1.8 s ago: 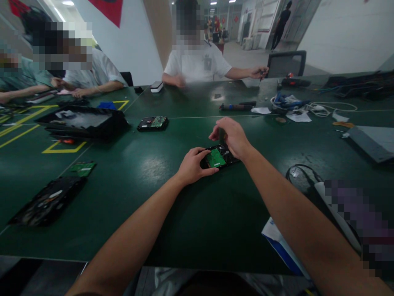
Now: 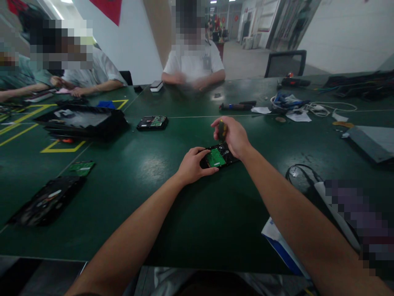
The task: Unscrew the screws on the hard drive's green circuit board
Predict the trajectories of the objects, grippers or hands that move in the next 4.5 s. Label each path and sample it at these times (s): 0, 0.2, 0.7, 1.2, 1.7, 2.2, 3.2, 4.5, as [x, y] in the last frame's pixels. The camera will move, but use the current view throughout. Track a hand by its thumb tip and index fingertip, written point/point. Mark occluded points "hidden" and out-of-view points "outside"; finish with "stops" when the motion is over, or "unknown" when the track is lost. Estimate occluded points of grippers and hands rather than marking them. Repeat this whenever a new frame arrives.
right hand: [221, 115]/[215, 125] [217, 119]/[218, 126] [216, 118]/[215, 127] [223, 111]/[213, 128] [215, 121]/[214, 130] [215, 121]/[216, 127] [220, 112]/[214, 126] [213, 119]/[215, 126]

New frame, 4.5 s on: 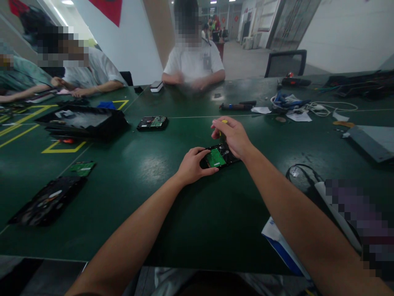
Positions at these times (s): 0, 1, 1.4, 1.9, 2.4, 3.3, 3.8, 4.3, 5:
right hand: [212, 119]/[214, 126] [217, 117]/[216, 127] [217, 117]/[216, 125] [223, 110]/[214, 126] [216, 118]/[215, 125] [215, 119]/[217, 125] [214, 118]/[216, 127] [220, 115]/[217, 127] [218, 115]/[219, 127]

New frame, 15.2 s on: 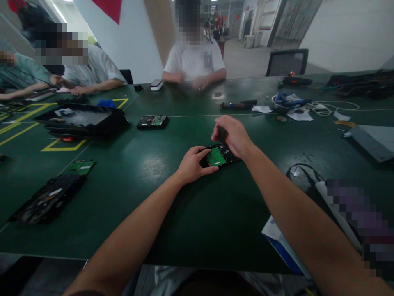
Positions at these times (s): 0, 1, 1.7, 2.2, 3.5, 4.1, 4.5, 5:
yellow and black screwdriver: [222, 133] [254, 124] [243, 139] [242, 140] [224, 150] [225, 149] [228, 145] [234, 120]
right hand: [215, 118]/[218, 126] [243, 128]/[244, 128] [242, 145]/[241, 145] [241, 145]/[241, 145] [222, 156]/[224, 157] [224, 157]/[223, 157] [225, 153]/[225, 153] [222, 120]/[229, 129]

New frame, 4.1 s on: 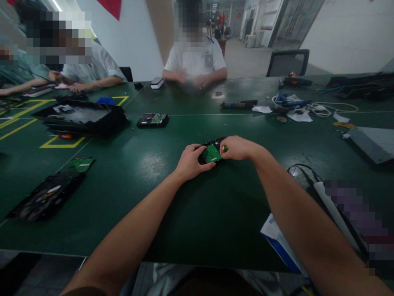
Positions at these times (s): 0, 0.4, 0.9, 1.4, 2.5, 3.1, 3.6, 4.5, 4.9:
yellow and black screwdriver: [225, 149] [228, 144] [234, 120] [228, 125] [226, 128] [224, 132] [219, 137] stops
right hand: [223, 156]/[223, 156] [225, 152]/[224, 152] [222, 119]/[230, 128] [217, 124]/[224, 128] [215, 130]/[220, 132] [214, 138]/[220, 135] [213, 145]/[217, 139] stops

